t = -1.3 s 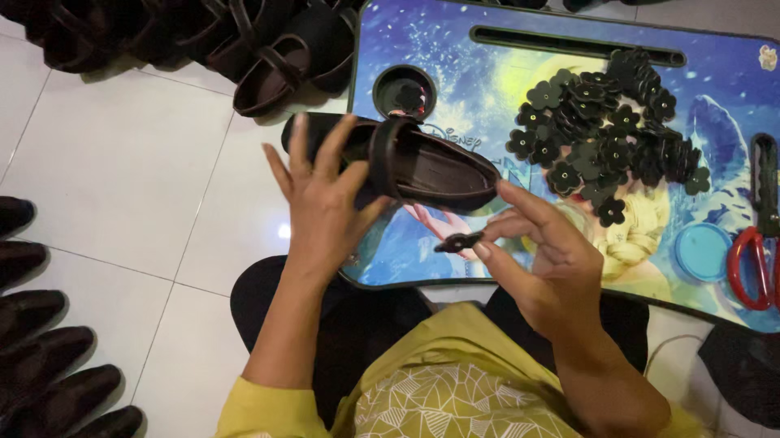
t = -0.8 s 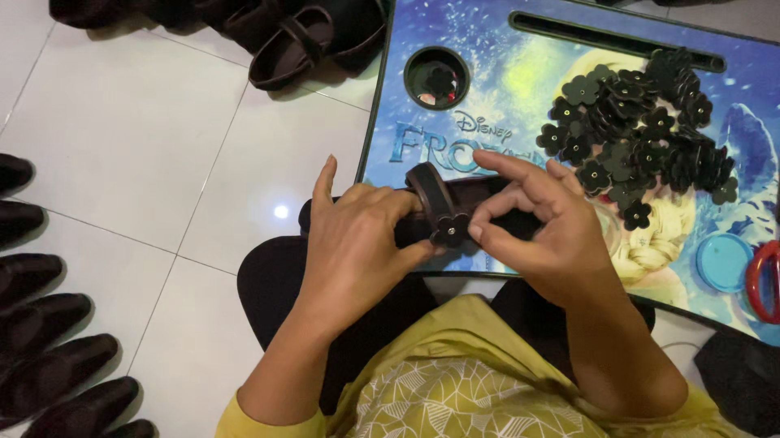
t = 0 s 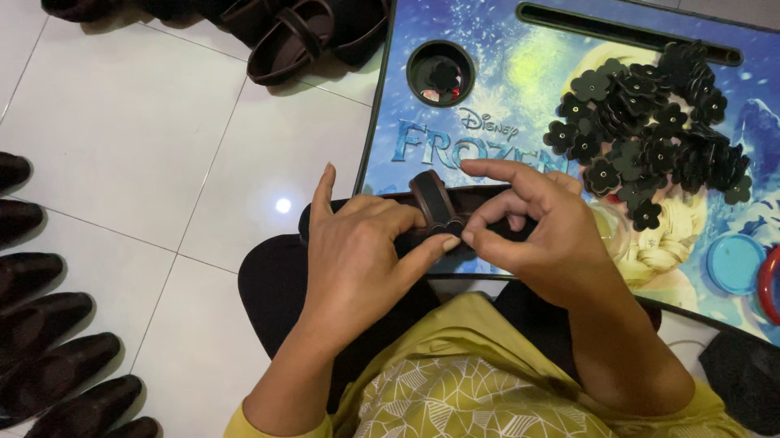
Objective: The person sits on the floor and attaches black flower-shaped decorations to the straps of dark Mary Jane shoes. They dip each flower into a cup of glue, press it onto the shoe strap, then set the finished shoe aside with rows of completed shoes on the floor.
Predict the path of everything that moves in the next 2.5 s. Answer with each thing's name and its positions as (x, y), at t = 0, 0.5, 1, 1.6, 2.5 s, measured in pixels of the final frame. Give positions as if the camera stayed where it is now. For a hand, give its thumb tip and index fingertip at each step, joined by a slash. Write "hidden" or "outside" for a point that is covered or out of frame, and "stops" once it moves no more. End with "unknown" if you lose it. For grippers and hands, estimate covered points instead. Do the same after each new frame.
dark Mary Jane shoe: (429, 215) (432, 237) (429, 253) (426, 254) (404, 206)
black flower decoration: (447, 232) (448, 267) (442, 296) hidden hidden
left hand: (450, 245)/(418, 236) (444, 276)/(417, 268) (443, 301)/(417, 287) (436, 292)/(415, 289) (410, 254)/(401, 247)
right hand: (471, 236)/(465, 170) (468, 279)/(472, 210) (466, 304)/(474, 238) (449, 300)/(463, 236) (665, 247)/(755, 208)

